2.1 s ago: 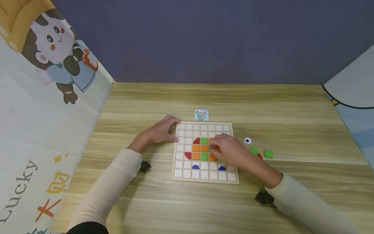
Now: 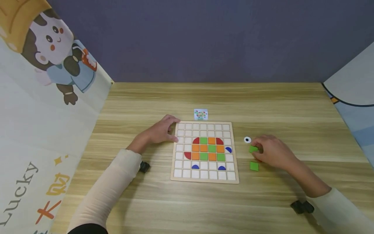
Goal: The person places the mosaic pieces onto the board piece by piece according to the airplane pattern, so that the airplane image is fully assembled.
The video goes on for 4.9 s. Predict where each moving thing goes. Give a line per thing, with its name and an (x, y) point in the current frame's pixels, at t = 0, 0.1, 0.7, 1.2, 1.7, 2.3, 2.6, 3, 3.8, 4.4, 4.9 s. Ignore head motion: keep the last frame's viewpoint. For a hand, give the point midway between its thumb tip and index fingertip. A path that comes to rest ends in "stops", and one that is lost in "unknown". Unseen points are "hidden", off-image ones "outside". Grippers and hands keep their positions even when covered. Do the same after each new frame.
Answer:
green square tile: (254, 150) (254, 149) (250, 149) (248, 144) (239, 140) (221, 139) (210, 141) (199, 143) (188, 147) (187, 149) (190, 146)
right hand: (256, 152) (256, 152) (254, 149) (251, 142) (242, 138) (224, 137) (213, 140) (201, 141) (189, 145) (189, 148) (193, 144)

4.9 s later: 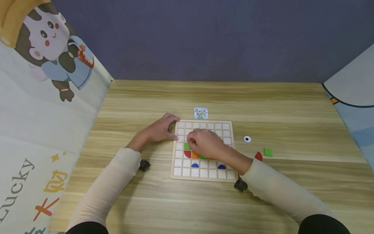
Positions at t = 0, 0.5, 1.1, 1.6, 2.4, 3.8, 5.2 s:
green square tile: (252, 166) (252, 166) (252, 166) (252, 166) (252, 166) (253, 160) (215, 142)
right hand: (190, 144) (200, 138) (220, 133) (236, 140) (250, 162) (256, 164) (219, 142)

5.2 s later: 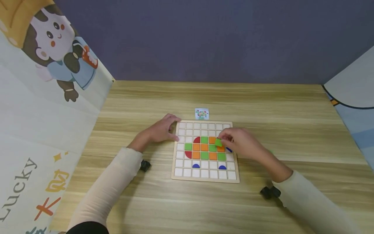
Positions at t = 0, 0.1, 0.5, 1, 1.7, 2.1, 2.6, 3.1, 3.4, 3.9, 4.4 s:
green square tile: (219, 142) (216, 142) (204, 135) (191, 137) stops
right hand: (222, 142) (219, 141) (207, 134) (193, 135) (192, 137) (192, 137) (195, 135) (206, 132) (220, 129) (241, 130) (256, 137)

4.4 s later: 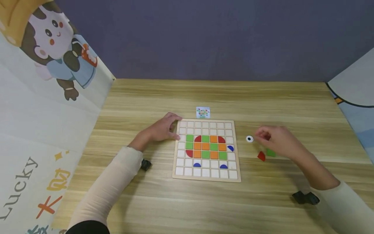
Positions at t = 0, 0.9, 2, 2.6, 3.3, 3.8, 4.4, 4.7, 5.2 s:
red quarter-circle tile: (261, 156) (261, 156) (260, 153) (256, 150) (250, 135) (235, 123) (218, 123) (209, 123) (195, 125)
right hand: (258, 139) (267, 155) (263, 157) (259, 153) (252, 137) (239, 123) (220, 121) (210, 122) (196, 124)

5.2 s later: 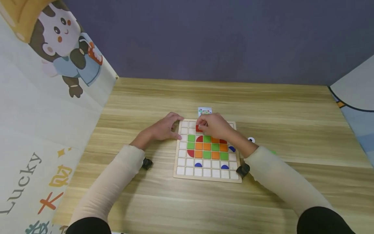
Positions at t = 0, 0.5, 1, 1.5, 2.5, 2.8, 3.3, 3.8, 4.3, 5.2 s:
red quarter-circle tile: (199, 128) (193, 130) stops
right hand: (199, 127) (193, 129) (192, 131) (193, 132) (212, 133) (225, 133) (249, 137) (269, 147) (274, 157) (277, 154)

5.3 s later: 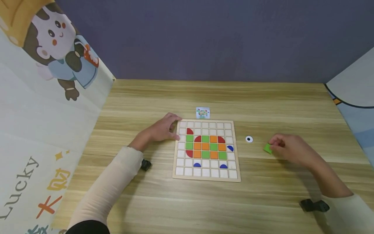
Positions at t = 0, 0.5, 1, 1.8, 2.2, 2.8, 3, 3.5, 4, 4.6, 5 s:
green square tile: (268, 148) (260, 143) (245, 138) (216, 133) (205, 133) (187, 137) (183, 138) stops
right hand: (272, 147) (264, 141) (248, 136) (218, 131) (207, 131) (188, 134) (184, 136) (184, 136) (183, 137) (191, 134) (199, 132)

